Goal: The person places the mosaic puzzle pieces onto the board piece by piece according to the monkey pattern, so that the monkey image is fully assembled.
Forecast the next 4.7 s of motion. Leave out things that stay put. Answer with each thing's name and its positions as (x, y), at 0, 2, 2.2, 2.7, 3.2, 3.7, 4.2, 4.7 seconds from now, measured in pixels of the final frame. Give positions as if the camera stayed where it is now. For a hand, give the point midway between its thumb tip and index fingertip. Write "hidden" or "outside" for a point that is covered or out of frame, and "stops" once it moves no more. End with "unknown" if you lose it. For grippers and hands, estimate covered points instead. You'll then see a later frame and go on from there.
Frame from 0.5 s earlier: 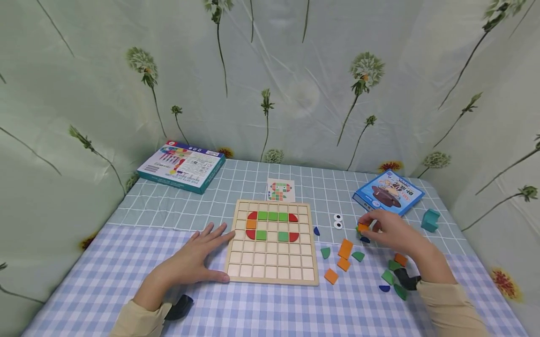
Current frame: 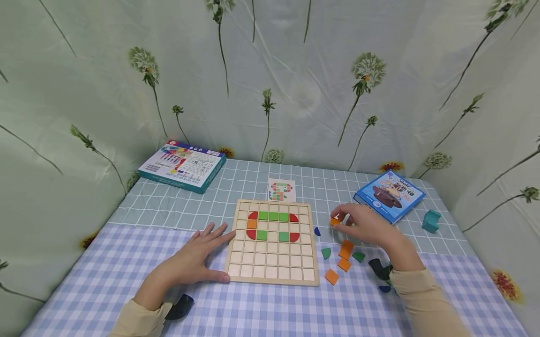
orange square tile: (335, 222) (294, 225) stops
right hand: (330, 226) (291, 232) (291, 232) (309, 228) (345, 223) (337, 228) (332, 235) (335, 234)

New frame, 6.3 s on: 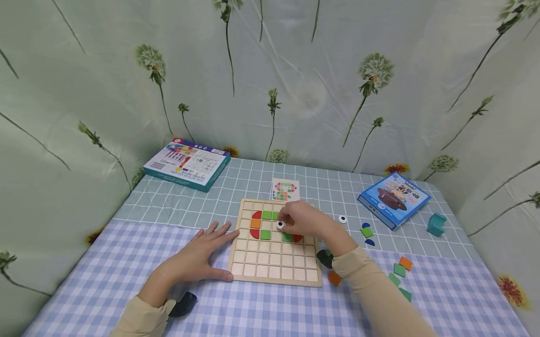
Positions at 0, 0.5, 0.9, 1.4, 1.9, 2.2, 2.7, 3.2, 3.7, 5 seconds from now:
white eye tile: (281, 226) (267, 224) stops
white eye tile: (343, 219) (343, 219) (343, 219) (343, 219) (342, 218) (342, 218) (342, 218) (342, 217) (340, 219) (289, 226)
right hand: (277, 228) (264, 228) (262, 228) (270, 223) (309, 213) (331, 212) (339, 221) (338, 222) (339, 222) (287, 230)

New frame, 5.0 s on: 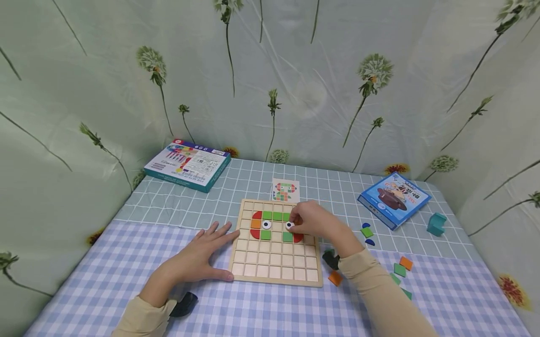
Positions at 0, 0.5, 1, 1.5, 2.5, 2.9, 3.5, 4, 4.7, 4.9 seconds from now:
dark blue semicircle tile: hidden hidden hidden (321, 232) (321, 230) (304, 221) (261, 219) (247, 222) stops
right hand: (287, 230) (286, 230) (293, 225) (316, 232) (319, 233) (303, 224) (259, 222) (246, 225) stops

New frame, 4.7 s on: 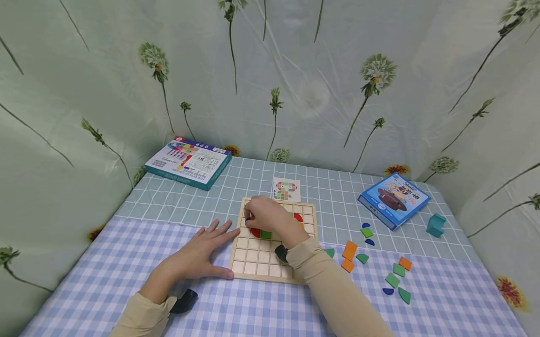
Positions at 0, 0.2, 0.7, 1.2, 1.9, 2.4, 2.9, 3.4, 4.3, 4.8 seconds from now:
dark blue semicircle tile: (370, 242) (370, 242) (370, 242) (370, 242) (370, 242) (368, 244) (367, 243) (351, 234) (311, 227) (308, 227)
right hand: (244, 224) (246, 224) (245, 220) (307, 212) (365, 243) (366, 249) (364, 248) (348, 239) (306, 230) (306, 229)

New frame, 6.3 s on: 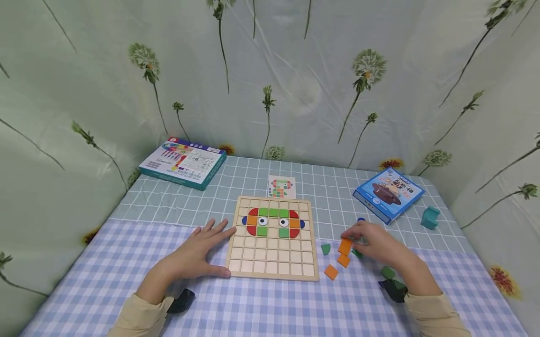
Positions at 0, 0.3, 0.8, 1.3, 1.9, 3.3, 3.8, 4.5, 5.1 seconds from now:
orange square tile: (346, 242) (346, 242) (347, 240) (342, 237) (299, 240) (271, 243) stops
right hand: (345, 245) (344, 245) (346, 245) (339, 241) (298, 244) (270, 247) (277, 245) (328, 238) (340, 252)

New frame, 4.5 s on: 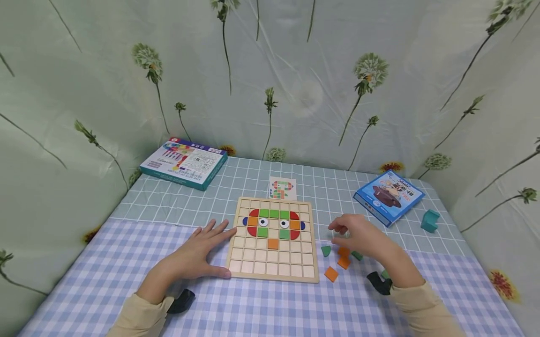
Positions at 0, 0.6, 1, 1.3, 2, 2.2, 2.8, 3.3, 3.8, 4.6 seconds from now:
orange square tile: (343, 252) (343, 251) (343, 251) (344, 249) (337, 243) (324, 239) (273, 242) (263, 243) stops
right hand: (328, 240) (341, 254) (340, 256) (340, 253) (335, 248) (322, 244) (271, 245) (261, 247) stops

